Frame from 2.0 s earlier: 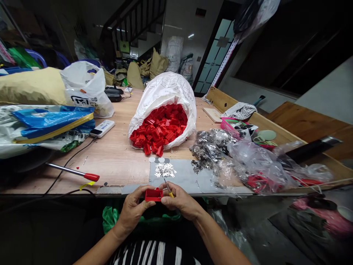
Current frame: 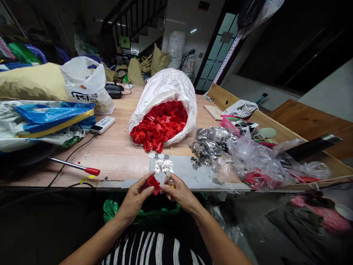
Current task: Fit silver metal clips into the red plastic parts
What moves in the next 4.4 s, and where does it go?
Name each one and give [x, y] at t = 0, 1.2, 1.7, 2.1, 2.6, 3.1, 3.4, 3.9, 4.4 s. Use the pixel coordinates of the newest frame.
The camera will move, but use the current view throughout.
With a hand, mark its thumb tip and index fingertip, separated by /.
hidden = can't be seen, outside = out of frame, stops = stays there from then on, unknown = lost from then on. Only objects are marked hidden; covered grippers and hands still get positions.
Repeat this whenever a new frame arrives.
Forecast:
red plastic part: [154, 185] [151, 178] [150, 180] [147, 181] [151, 187] [152, 187] [151, 189] hidden hidden
red plastic part: hidden hidden hidden hidden hidden hidden [160, 148] [159, 147] [153, 172]
small yellow-handled screwdriver: [170, 183] [157, 184] [160, 184] hidden hidden hidden hidden hidden hidden
left hand: [154, 187]/[154, 171] [154, 184]/[158, 174] [153, 185]/[155, 176] [151, 183]/[150, 175] [148, 181]/[152, 181] [148, 182]/[151, 181] [149, 184]/[148, 188] [150, 207]/[155, 202] [149, 184]/[147, 167]
right hand: [161, 184]/[167, 185] [162, 185]/[157, 186] [162, 186]/[158, 183] [164, 190]/[158, 179] [158, 191]/[151, 181] [157, 189]/[153, 182] [159, 181]/[153, 184] [159, 159]/[156, 153] [154, 173]/[149, 169]

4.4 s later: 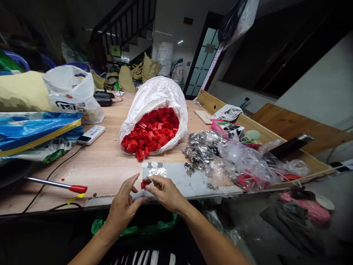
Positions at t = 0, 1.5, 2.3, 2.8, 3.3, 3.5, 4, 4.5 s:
red plastic part: [145, 185] [147, 197] [144, 198] [144, 201] [144, 206] [145, 208] [147, 212] [146, 208]
silver metal clip: hidden [187, 176] [157, 191] [155, 195] [152, 193] [151, 197] [152, 200] hidden
left hand: [142, 197]/[140, 178] [148, 201]/[144, 189] [147, 201]/[145, 188] [147, 205]/[146, 190] [142, 197]/[151, 191] [143, 199]/[151, 198] [145, 201]/[153, 200] [145, 197]/[152, 187]
right hand: [147, 185]/[141, 181] [186, 179]/[186, 180] [158, 191]/[157, 192] [158, 196]/[157, 197] [155, 196]/[152, 197] [155, 199]/[150, 200] [153, 202]/[148, 204] [155, 198]/[157, 198]

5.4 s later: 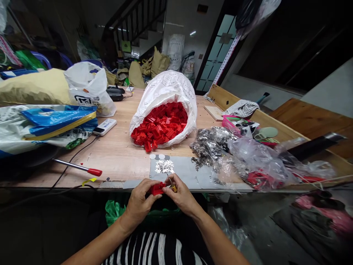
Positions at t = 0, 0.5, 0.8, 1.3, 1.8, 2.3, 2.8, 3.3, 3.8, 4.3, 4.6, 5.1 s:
red plastic part: [158, 189] [159, 198] [152, 185] [148, 183] [148, 179] [153, 180] [154, 182] [153, 179] [154, 179] [154, 180] [150, 180] [153, 186]
small yellow-handled screwdriver: [173, 186] [172, 192] hidden hidden hidden [169, 178] [167, 180] [164, 182] [161, 184] [161, 184] hidden hidden
left hand: [161, 195]/[162, 184] [159, 204]/[161, 192] [154, 190]/[153, 179] [150, 186]/[149, 176] [150, 180]/[149, 170] [154, 180]/[153, 168] [154, 181]/[155, 169] [157, 184]/[157, 174] [157, 185]/[159, 173] [157, 185]/[159, 175] [156, 184]/[155, 174] [150, 180]/[154, 180]
right hand: [163, 188]/[167, 184] [165, 199]/[165, 191] [169, 182]/[169, 179] [167, 167]/[165, 166] [171, 168]/[169, 169] [160, 178]/[160, 180] [161, 187]/[161, 186] [167, 184]/[161, 177] [165, 186]/[160, 185] [163, 185]/[159, 184] [168, 185]/[162, 180] [161, 190]/[155, 180]

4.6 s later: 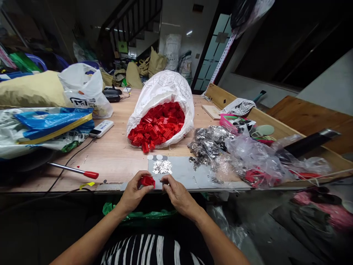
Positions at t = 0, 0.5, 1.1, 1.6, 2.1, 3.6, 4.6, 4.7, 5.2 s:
red plastic part: [147, 181] [150, 187] [150, 206] hidden hidden hidden hidden hidden hidden
red plastic part: hidden [145, 149] [145, 149] [145, 149] [146, 149] [153, 181] [154, 185] stops
silver metal clip: hidden hidden hidden hidden [197, 168] [161, 178] [160, 180] [160, 180] hidden
left hand: [152, 185]/[152, 175] [147, 181]/[150, 180] [153, 205]/[153, 208] [152, 208]/[157, 203] [148, 152]/[146, 147] [153, 182]/[155, 174] [156, 186]/[158, 179] [156, 186]/[159, 180] [157, 188]/[159, 183]
right hand: [165, 185]/[159, 181] [158, 191]/[152, 181] [182, 176]/[179, 174] [197, 168]/[196, 168] [197, 170]/[197, 170] [164, 180]/[161, 181] [163, 182]/[159, 183] [163, 182]/[159, 184] [164, 182]/[166, 181]

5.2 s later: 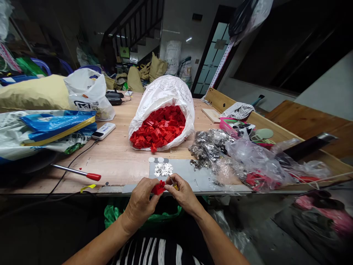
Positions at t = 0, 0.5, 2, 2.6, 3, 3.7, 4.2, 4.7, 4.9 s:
red plastic part: [158, 188] [160, 195] [150, 183] [153, 186] [154, 185] [152, 181] stops
small yellow-handled screwdriver: [174, 185] [172, 190] [169, 180] hidden hidden [166, 185] [160, 186] stops
left hand: [159, 190]/[162, 185] [161, 197]/[163, 193] [151, 184]/[150, 174] [155, 187]/[156, 175] [154, 185]/[156, 173] [154, 186]/[158, 176] stops
right hand: [166, 185]/[168, 184] [164, 191]/[168, 189] [161, 181]/[160, 183] [161, 191]/[157, 193] [162, 190]/[158, 193] [165, 187]/[160, 182] [164, 187]/[159, 186] [163, 186]/[159, 187] [164, 186]/[159, 183]

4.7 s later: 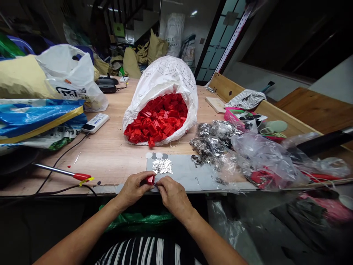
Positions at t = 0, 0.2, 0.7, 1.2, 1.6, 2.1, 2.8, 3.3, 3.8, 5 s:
red plastic part: [149, 180] [148, 182] [149, 192] [151, 194] [150, 211] hidden hidden hidden hidden hidden
red plastic part: hidden hidden [151, 145] [151, 145] [151, 145] [151, 145] [148, 148] [148, 174] [152, 187] [156, 196]
small yellow-handled screwdriver: [157, 185] [157, 183] [159, 191] [161, 192] hidden hidden hidden [182, 178] [167, 184] [175, 189]
silver metal clip: hidden hidden hidden hidden hidden hidden [191, 168] [173, 176] [161, 182] hidden
left hand: [152, 186]/[155, 175] [151, 187]/[153, 176] [146, 185]/[145, 189] [148, 187]/[150, 188] [151, 209]/[151, 214] [153, 178]/[155, 174] [150, 150]/[148, 152] [147, 177]/[145, 168] [150, 189]/[155, 183] [152, 198]/[159, 193]
right hand: [160, 186]/[156, 186] [162, 186]/[156, 183] [159, 197]/[152, 182] [160, 195]/[153, 191] [186, 177]/[185, 174] [197, 167]/[197, 168] [194, 171]/[193, 168] [177, 178]/[176, 177] [163, 184]/[159, 185] [163, 189]/[168, 188]

